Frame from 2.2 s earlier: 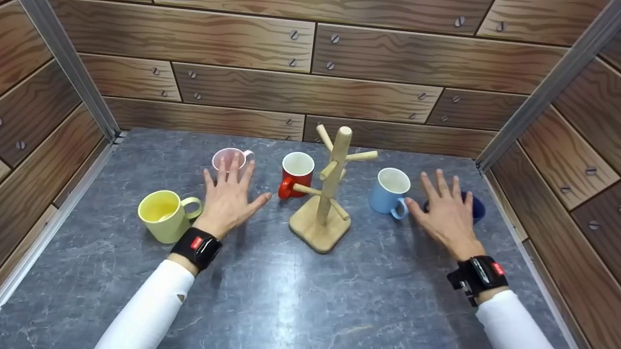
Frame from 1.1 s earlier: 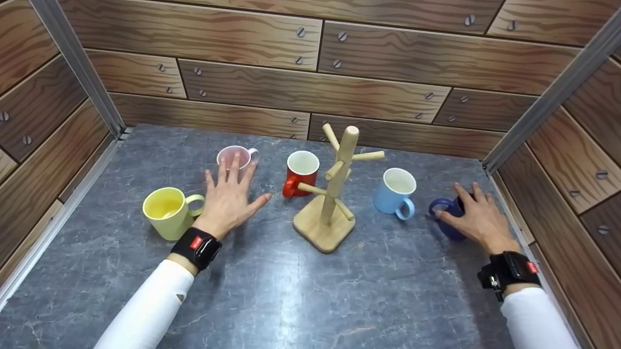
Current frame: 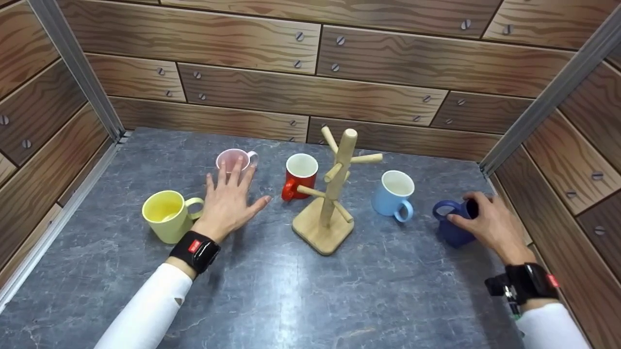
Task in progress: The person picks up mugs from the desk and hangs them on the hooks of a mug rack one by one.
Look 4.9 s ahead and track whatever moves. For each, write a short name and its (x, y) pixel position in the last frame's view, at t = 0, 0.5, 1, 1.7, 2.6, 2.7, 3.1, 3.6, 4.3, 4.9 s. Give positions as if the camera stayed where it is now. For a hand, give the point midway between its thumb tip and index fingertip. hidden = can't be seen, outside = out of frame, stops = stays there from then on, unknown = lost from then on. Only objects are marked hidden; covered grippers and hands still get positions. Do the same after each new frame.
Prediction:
dark blue mug: (458, 223) (440, 223) (413, 229) (380, 238) (357, 235) (357, 234) (352, 231) (347, 230) (343, 227) (341, 228)
right hand: (460, 210) (448, 210) (423, 214) (391, 223) (369, 221) (368, 221) (364, 220) (358, 219) stops

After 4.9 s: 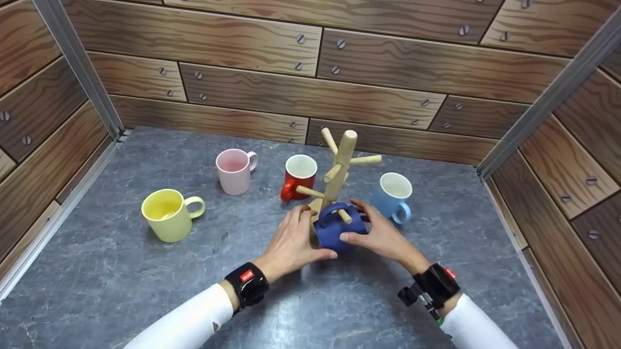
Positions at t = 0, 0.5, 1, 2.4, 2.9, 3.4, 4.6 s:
yellow mug: (168, 215) (168, 215) (168, 215) (168, 215) (177, 217) (179, 213) (255, 214)
left hand: (334, 235) (315, 220) (293, 211) (200, 201) (196, 203) (195, 200) (267, 199)
right hand: (354, 220) (375, 210) (388, 211) (388, 209) (387, 211) (391, 209) (395, 205)

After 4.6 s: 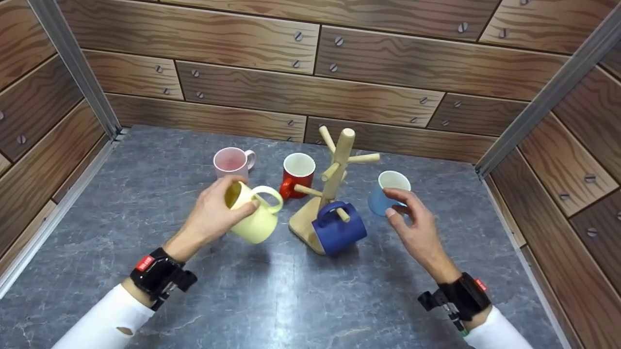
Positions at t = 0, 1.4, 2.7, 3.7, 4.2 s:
yellow mug: (252, 213) (302, 216) (319, 195) stops
left hand: (265, 198) (312, 195) (326, 178) (327, 172) (320, 169)
right hand: (393, 204) (338, 207) (354, 187) (355, 185) (378, 178)

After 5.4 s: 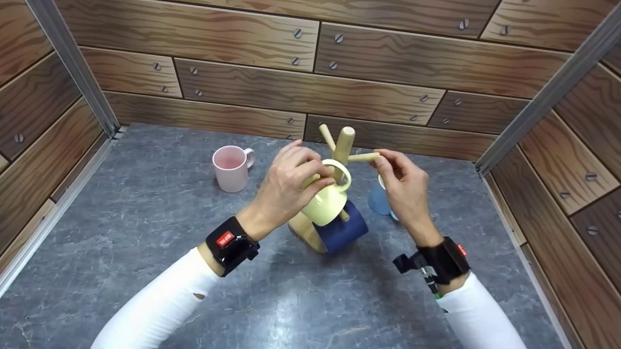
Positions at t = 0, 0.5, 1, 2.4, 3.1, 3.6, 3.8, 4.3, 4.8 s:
wooden mug rack: (337, 173) (337, 172) (335, 181) (335, 190) stops
left hand: (339, 182) (329, 171) (322, 162) (312, 153) (268, 176) (260, 187) (260, 190) (261, 193) (265, 188)
right hand: (383, 160) (382, 171) (374, 182) (398, 179) (385, 181) (379, 179) (377, 181) (381, 189) (393, 187)

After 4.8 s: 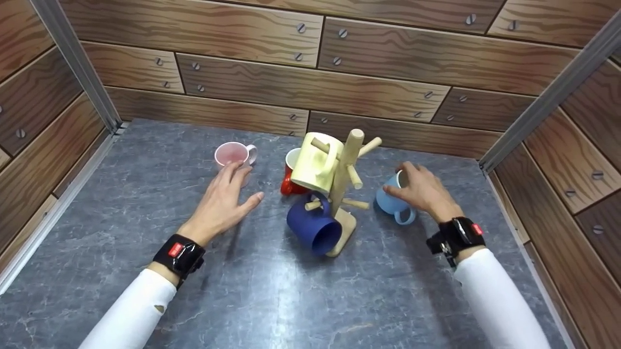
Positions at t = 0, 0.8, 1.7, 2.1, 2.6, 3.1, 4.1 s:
light blue mug: (394, 196) (404, 216) (403, 216) (406, 217) (411, 215) (412, 223) (376, 207)
left hand: (268, 185) (292, 183) (390, 245) (405, 246) (406, 244) (396, 243) (357, 210)
right hand: (397, 184) (414, 197) (413, 195) (408, 195) (421, 197) (427, 213) (395, 190)

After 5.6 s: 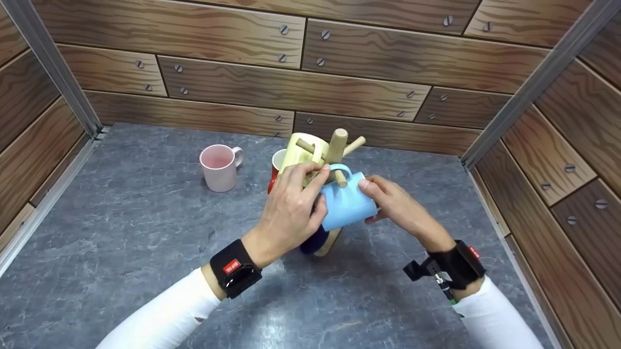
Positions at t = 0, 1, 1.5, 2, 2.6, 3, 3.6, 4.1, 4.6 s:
wooden mug rack: (333, 158) (333, 158) (333, 158) (333, 152) (333, 152) (335, 156) (332, 170) (335, 175) (337, 181)
left hand: (335, 185) (363, 189) (362, 194) (360, 190) (357, 190) (345, 188) (329, 184) (324, 178) (325, 169)
right hand: (365, 187) (384, 153) (356, 142) (345, 143) (346, 144) (347, 144) (349, 146) (353, 149) (359, 149)

